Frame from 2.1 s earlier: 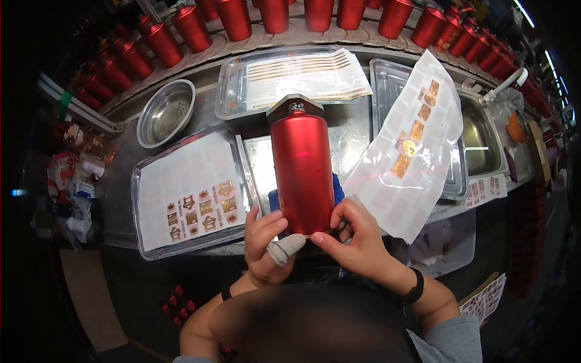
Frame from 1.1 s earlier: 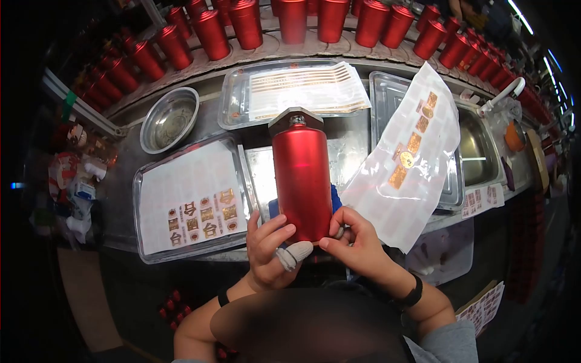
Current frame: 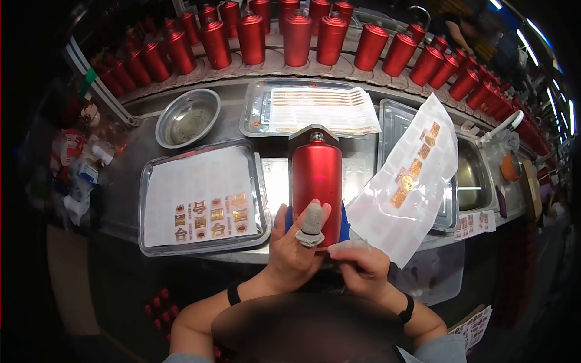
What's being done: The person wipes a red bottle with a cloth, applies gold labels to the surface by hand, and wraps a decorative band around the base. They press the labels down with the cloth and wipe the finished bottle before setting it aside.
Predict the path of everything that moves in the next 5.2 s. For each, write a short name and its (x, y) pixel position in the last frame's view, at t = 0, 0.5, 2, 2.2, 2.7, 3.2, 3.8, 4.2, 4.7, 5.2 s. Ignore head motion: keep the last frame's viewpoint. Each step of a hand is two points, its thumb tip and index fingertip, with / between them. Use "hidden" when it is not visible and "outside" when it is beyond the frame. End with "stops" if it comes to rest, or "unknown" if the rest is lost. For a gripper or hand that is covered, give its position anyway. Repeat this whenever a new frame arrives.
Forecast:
left hand: (322, 243)/(323, 207) (319, 257)/(303, 209) (320, 246)/(333, 216) stops
right hand: (341, 262)/(336, 255) (349, 251)/(343, 245) (340, 269)/(332, 246) (342, 268)/(335, 246) (342, 269)/(334, 248) (342, 268)/(333, 247) (341, 272)/(334, 246) (344, 270)/(334, 248) (344, 266)/(335, 246) (344, 264)/(334, 251)

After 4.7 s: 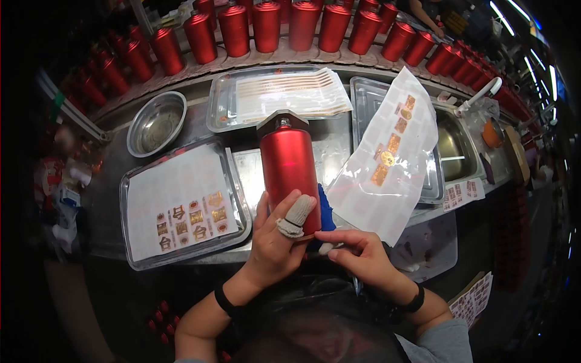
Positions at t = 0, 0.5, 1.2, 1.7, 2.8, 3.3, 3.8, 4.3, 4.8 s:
red bottle: (290, 178) (289, 177) (288, 180) (289, 180) (291, 180) (290, 179) (293, 181) (305, 177) (333, 182)
left hand: (306, 235)/(311, 204) (306, 235)/(310, 204) (294, 240)/(274, 193) (305, 238)/(265, 187) (286, 257)/(280, 228) (295, 256)/(306, 242) (299, 254)/(300, 222) (311, 243)/(307, 205) (344, 284)/(333, 210)
right hand: (330, 253)/(317, 233) (329, 251)/(317, 239) (311, 239)/(316, 233) (314, 235)/(316, 234) (316, 236)/(324, 227) (316, 234)/(324, 227) (334, 253)/(327, 245) (336, 239)/(331, 229) (327, 265)/(339, 249)

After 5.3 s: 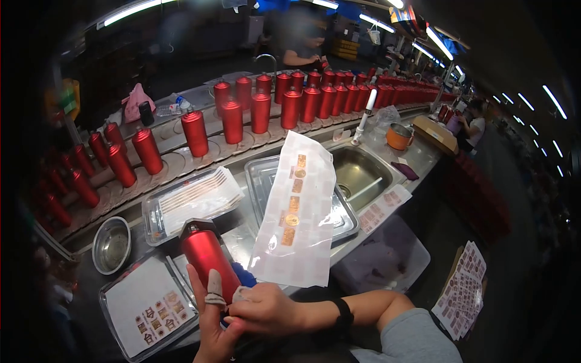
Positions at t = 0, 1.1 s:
left hand: (237, 324)/(218, 275) (240, 324)/(202, 282)
right hand: (234, 323)/(234, 309) (246, 293)/(240, 283)

